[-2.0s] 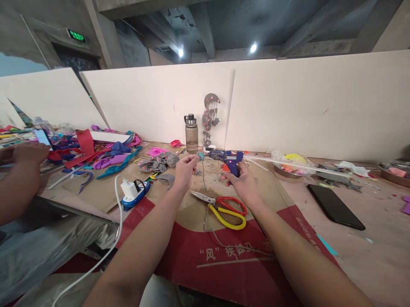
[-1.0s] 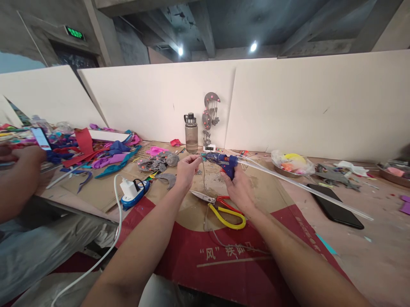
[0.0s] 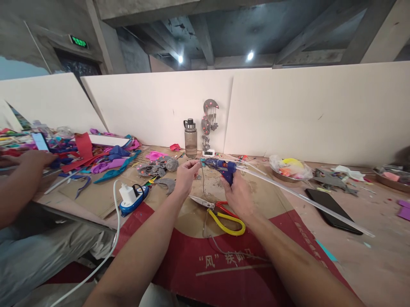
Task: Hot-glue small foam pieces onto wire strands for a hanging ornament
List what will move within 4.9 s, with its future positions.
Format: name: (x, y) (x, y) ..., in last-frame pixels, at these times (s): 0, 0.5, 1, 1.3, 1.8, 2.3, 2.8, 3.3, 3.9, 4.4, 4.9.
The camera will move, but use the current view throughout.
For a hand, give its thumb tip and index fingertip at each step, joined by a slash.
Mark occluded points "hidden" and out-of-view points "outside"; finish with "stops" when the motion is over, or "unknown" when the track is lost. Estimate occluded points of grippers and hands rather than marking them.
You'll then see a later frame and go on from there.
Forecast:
blue hot glue gun: (222, 167) (224, 167) (224, 167) (224, 167) (224, 167) (225, 167) (232, 172) (234, 182) stops
small teal foam piece on a gray strand: (202, 163) (203, 164) (203, 164) (202, 163) (203, 164) (203, 164) (202, 163) (210, 169) (214, 172) (215, 176) (218, 179)
left hand: (203, 163)/(200, 166) (203, 163)/(200, 166) (203, 162)/(201, 166) (203, 162)/(200, 166) (203, 162)/(200, 166) (203, 163)/(200, 167) (203, 163)/(200, 166) (208, 172)/(209, 169) (214, 172)/(212, 174) (214, 175)/(213, 178) (218, 181)/(219, 179)
right hand: (224, 177)/(225, 170) (225, 177)/(225, 171) (225, 177)/(225, 173) (225, 177)/(226, 172) (224, 178)/(225, 173) (225, 177)/(226, 171) (228, 181)/(229, 182) (213, 174)/(218, 172) (220, 171)/(221, 174) (219, 172)/(215, 172) (222, 176)/(220, 179)

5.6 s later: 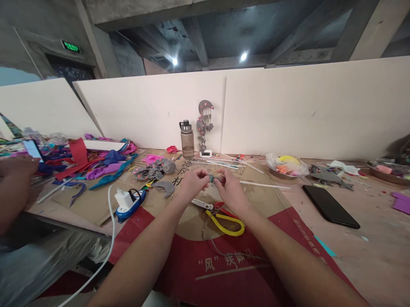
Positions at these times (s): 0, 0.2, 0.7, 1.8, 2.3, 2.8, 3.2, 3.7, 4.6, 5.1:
blue hot glue gun: (231, 182) (231, 182) (231, 182) (231, 182) (226, 184) (232, 172) (236, 163) (229, 166) (221, 172) (221, 172)
small teal foam piece on a gray strand: (211, 179) (211, 178) (211, 176) (197, 166) (197, 164) (198, 166) (198, 166) stops
left hand: (209, 179)/(209, 179) (210, 177)/(208, 179) (212, 174)/(210, 176) (196, 165)/(194, 166) (196, 164)/(193, 165) (199, 167)/(195, 168) (199, 166)/(195, 169) stops
right hand: (216, 179)/(216, 172) (216, 178)/(215, 176) (215, 175)/(216, 176) (210, 184)/(210, 193) (229, 190)/(236, 191) (231, 181)/(234, 182) (232, 175)/(233, 174) (225, 179)/(229, 172) (221, 182)/(222, 175) (221, 182)/(223, 174)

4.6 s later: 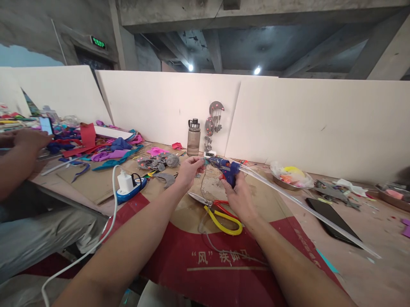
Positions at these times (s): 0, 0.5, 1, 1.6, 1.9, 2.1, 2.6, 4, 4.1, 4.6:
blue hot glue gun: (226, 167) (225, 168) (224, 167) (224, 167) (225, 168) (225, 167) (233, 174) (223, 183) stops
small teal foam piece on a gray strand: (206, 161) (206, 161) (206, 160) (206, 160) (206, 160) (206, 160) (207, 162) (219, 170) stops
left hand: (208, 160)/(203, 163) (207, 160)/(203, 163) (207, 160)/(203, 163) (208, 159)/(203, 162) (207, 159)/(202, 162) (207, 159)/(202, 162) (208, 161)/(204, 164) (217, 171)/(216, 173) stops
right hand: (224, 178)/(226, 171) (224, 178)/(227, 172) (224, 180)/(226, 173) (223, 180)/(226, 174) (223, 180)/(225, 175) (224, 180)/(227, 172) (229, 180)/(233, 182) (220, 172)/(222, 178) (221, 172)/(223, 178) (223, 173)/(225, 170)

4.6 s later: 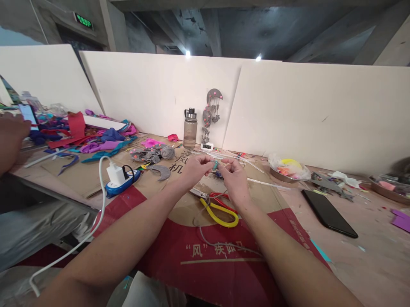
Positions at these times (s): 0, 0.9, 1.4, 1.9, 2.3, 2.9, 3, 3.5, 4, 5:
small teal foam piece on a gray strand: (217, 165) (217, 171) (216, 171) (215, 168) (216, 169) (223, 170) (223, 169) (222, 170) (224, 171) (220, 171)
left hand: (215, 164)/(214, 167) (215, 172)/(218, 169) (213, 173)/(218, 172) (212, 168)/(213, 168) (215, 169)/(215, 169) (194, 154)/(192, 159) (195, 155)/(192, 162) (198, 153)/(192, 159) (208, 158)/(205, 158) (217, 170)/(220, 169)
right hand: (219, 165)/(222, 162) (220, 171)/(219, 172) (220, 173)/(217, 173) (219, 166)/(220, 164) (219, 167)/(219, 172) (226, 168)/(227, 174) (226, 168)/(227, 174) (226, 169)/(226, 173) (227, 169)/(227, 173) (223, 169)/(223, 175)

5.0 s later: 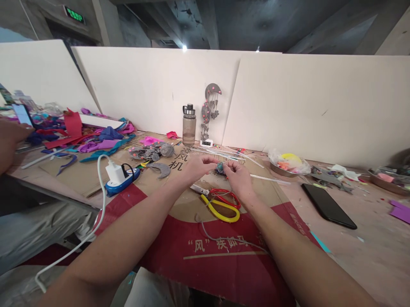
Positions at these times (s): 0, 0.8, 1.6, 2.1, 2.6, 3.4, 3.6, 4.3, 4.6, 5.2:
blue hot glue gun: (221, 173) hidden (232, 167) (230, 151) (225, 154) stops
small teal foam piece on a gray strand: (220, 167) (218, 166) (206, 153) (199, 148) (201, 147) stops
left hand: (218, 166)/(220, 165) (219, 167)/(218, 165) (207, 154)/(203, 154) (200, 149)/(196, 150) (203, 148)/(198, 149) (203, 148)/(198, 149) (205, 149)/(199, 151) stops
right hand: (223, 165)/(224, 171) (220, 165)/(222, 164) (231, 174)/(236, 175) (223, 164)/(226, 158) (221, 167)/(222, 159) (222, 167)/(222, 161) (221, 168)/(222, 162) stops

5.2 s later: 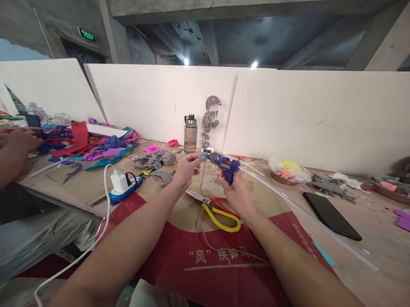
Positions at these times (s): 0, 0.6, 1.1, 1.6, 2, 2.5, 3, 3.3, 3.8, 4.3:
blue hot glue gun: (225, 165) (232, 160) (235, 168) (231, 165) (228, 162) (227, 162) (232, 161) (236, 171) hidden hidden
small teal foam piece on a gray strand: (204, 156) (202, 155) (208, 158) (204, 156) (204, 156) (205, 156) (204, 154) (206, 155) (214, 163) (218, 166)
left hand: (207, 159)/(202, 160) (204, 157)/(199, 158) (209, 160)/(204, 160) (206, 158)/(200, 158) (207, 159)/(201, 159) (208, 159)/(202, 159) (205, 158)/(199, 159) (207, 158)/(202, 158) (212, 167)/(211, 163) (216, 168)/(215, 167)
right hand: (221, 177)/(222, 174) (226, 173)/(228, 171) (230, 177)/(234, 178) unknown

